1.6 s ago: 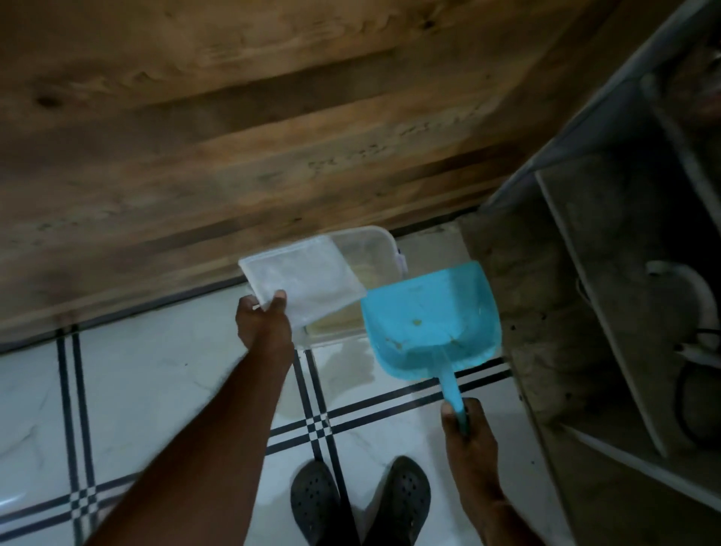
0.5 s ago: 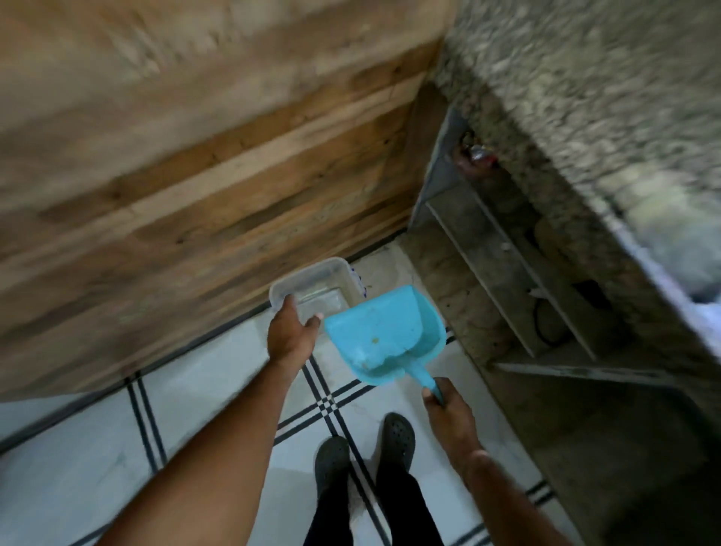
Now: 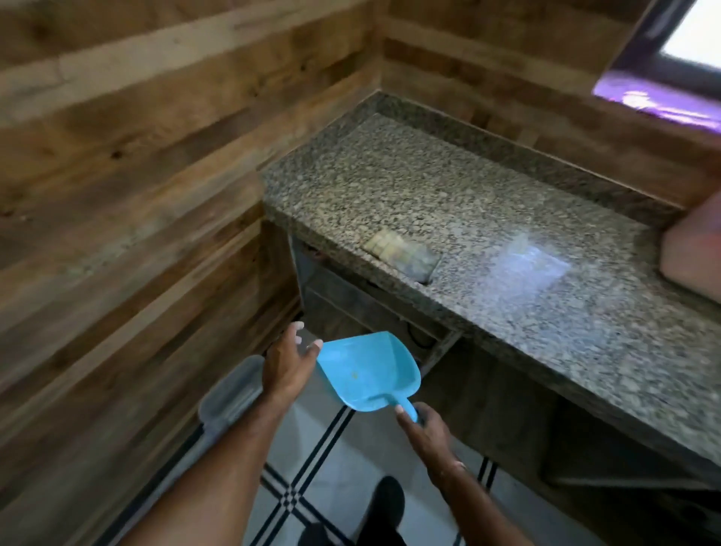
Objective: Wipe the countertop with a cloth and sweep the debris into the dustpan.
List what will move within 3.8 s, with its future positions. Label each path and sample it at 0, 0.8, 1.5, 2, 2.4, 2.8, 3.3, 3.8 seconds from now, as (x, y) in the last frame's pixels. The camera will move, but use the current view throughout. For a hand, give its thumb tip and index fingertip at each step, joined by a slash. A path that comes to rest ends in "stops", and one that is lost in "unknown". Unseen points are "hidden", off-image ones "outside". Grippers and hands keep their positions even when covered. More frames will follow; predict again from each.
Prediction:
blue plastic dustpan: (370, 371) (404, 331) (415, 337) (419, 340) (427, 349) (475, 380) (517, 399) (538, 415)
grey-green wiping cloth: (401, 256) (409, 258) (432, 259) (464, 265) (460, 275) (450, 252) (533, 293) (576, 340)
left hand: (319, 344)/(303, 327) (412, 257)/(401, 242) (433, 249)/(437, 240) (468, 247)/(460, 239) (458, 290)/(463, 268) (454, 257)/(454, 247) (551, 299)/(552, 302) (596, 349)/(600, 347)
right hand: (396, 408)/(398, 414) (429, 362)/(434, 374) (428, 377)/(432, 389) (433, 381)/(436, 396) (439, 389)/(441, 405) (474, 428)/(474, 438) (530, 450)/(528, 458) (546, 457)/(544, 460)

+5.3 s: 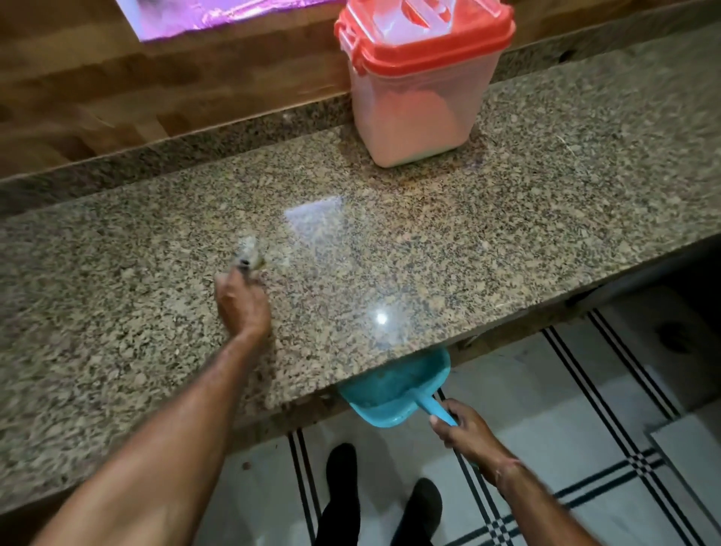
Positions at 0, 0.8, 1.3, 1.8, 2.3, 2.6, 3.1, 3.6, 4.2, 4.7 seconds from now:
blue plastic dustpan: (397, 385) (391, 388) (382, 382) (394, 384) (407, 387) (433, 381) (466, 371) (509, 376) (504, 388) (521, 376)
grey-green wiping cloth: (248, 256) (213, 231) (244, 224) (279, 216) (386, 243) (326, 212) (329, 253) (444, 277) (453, 292) (408, 296)
left hand: (249, 275)/(242, 265) (219, 235)/(223, 230) (246, 225)/(252, 222) (289, 211)/(284, 219) (390, 245)/(395, 244) (331, 226)/(331, 223) (338, 263)/(343, 251) (456, 280)/(456, 268) (459, 306)/(458, 299) (419, 310)/(416, 301)
right hand: (430, 419)/(433, 421) (413, 424)/(418, 430) (405, 409)/(408, 412) (422, 422)/(427, 427) (438, 434)/(442, 439) (466, 436)/(472, 442) (514, 427)/(518, 431) (567, 436)/(573, 442) (553, 448)/(561, 456) (578, 437)/(588, 443)

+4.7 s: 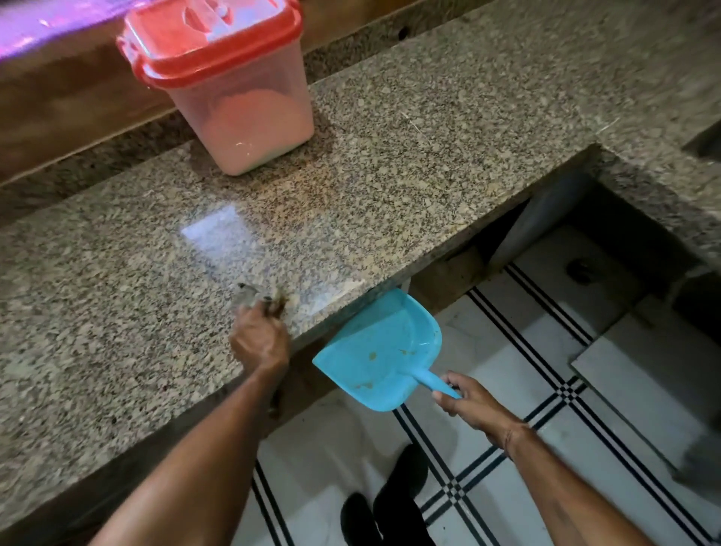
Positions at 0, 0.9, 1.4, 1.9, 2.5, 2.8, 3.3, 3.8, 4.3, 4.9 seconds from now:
blue plastic dustpan: (381, 351) (384, 333) (370, 333) (383, 335) (392, 337) (398, 333) (415, 317) (466, 278) (478, 269) (485, 257)
grey-green wiping cloth: (258, 302) (338, 244) (288, 213) (279, 186) (344, 181) (305, 158) (375, 166) (399, 155) (429, 153) (419, 106)
left hand: (271, 313)/(270, 304) (332, 244)/(335, 249) (300, 216)/(306, 216) (285, 191)/(288, 194) (355, 186)/(356, 197) (310, 164)/(318, 168) (385, 163)/(389, 176) (407, 159)/(405, 169) (434, 156)/(440, 163) (425, 107)/(431, 113)
right hand: (434, 395)/(441, 399) (430, 368)/(438, 374) (401, 365)/(409, 371) (418, 378)/(421, 381) (421, 384)/(425, 393) (434, 385)/(436, 390) (458, 362)/(464, 365) (514, 320)/(514, 320) (527, 304)/(530, 305) (521, 286)/(527, 277)

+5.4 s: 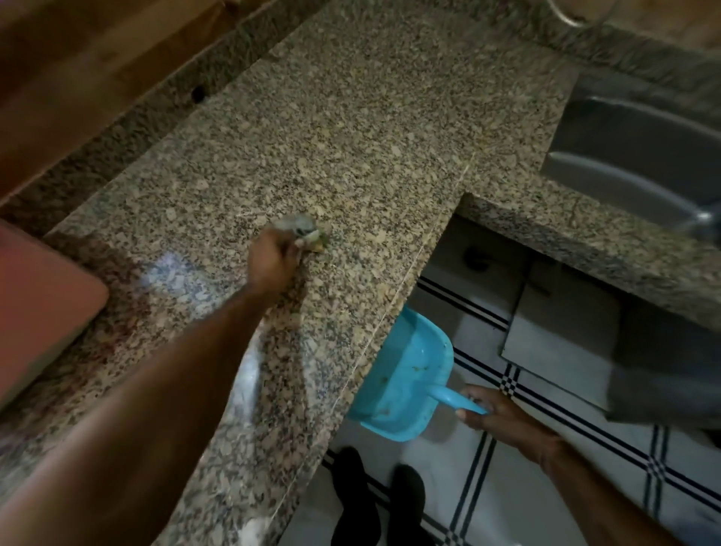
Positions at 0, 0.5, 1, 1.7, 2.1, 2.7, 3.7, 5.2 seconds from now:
blue plastic dustpan: (404, 377) (395, 421) (372, 530) outside outside outside outside outside
grey-green wiping cloth: (299, 233) (340, 369) (186, 514) outside (242, 500) (287, 480) (241, 517) (254, 538)
left hand: (302, 237)/(312, 246) (332, 387)/(333, 382) (178, 528)/(192, 540) outside (245, 514)/(251, 495) (289, 483)/(287, 506) (217, 527)/(223, 515) outside/(233, 528)
right hand: (454, 413)/(455, 404) (464, 466)/(465, 465) outside outside outside outside outside outside

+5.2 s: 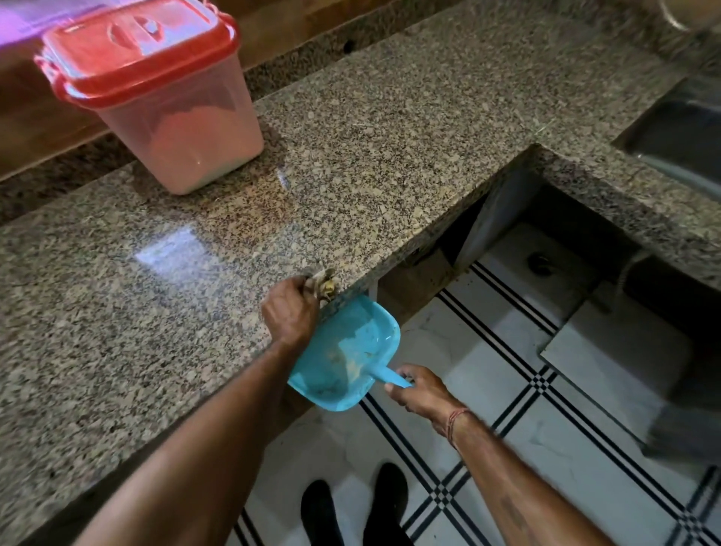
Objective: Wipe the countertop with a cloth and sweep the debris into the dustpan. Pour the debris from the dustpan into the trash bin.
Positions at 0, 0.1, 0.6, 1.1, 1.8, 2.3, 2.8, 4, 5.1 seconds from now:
blue plastic dustpan: (347, 355) (344, 356) (356, 361) (345, 362) (312, 412) outside outside outside outside
grey-green wiping cloth: (319, 286) (324, 281) (349, 319) (306, 282) (286, 395) outside outside outside outside
left hand: (307, 279)/(308, 278) (312, 273)/(316, 275) (339, 315)/(339, 324) (309, 287)/(308, 282) (276, 394)/(279, 389) outside outside outside outside
right hand: (385, 386)/(391, 389) (387, 389)/(394, 391) (382, 388)/(390, 392) (386, 393)/(394, 398) (354, 442)/(361, 439) outside outside outside outside

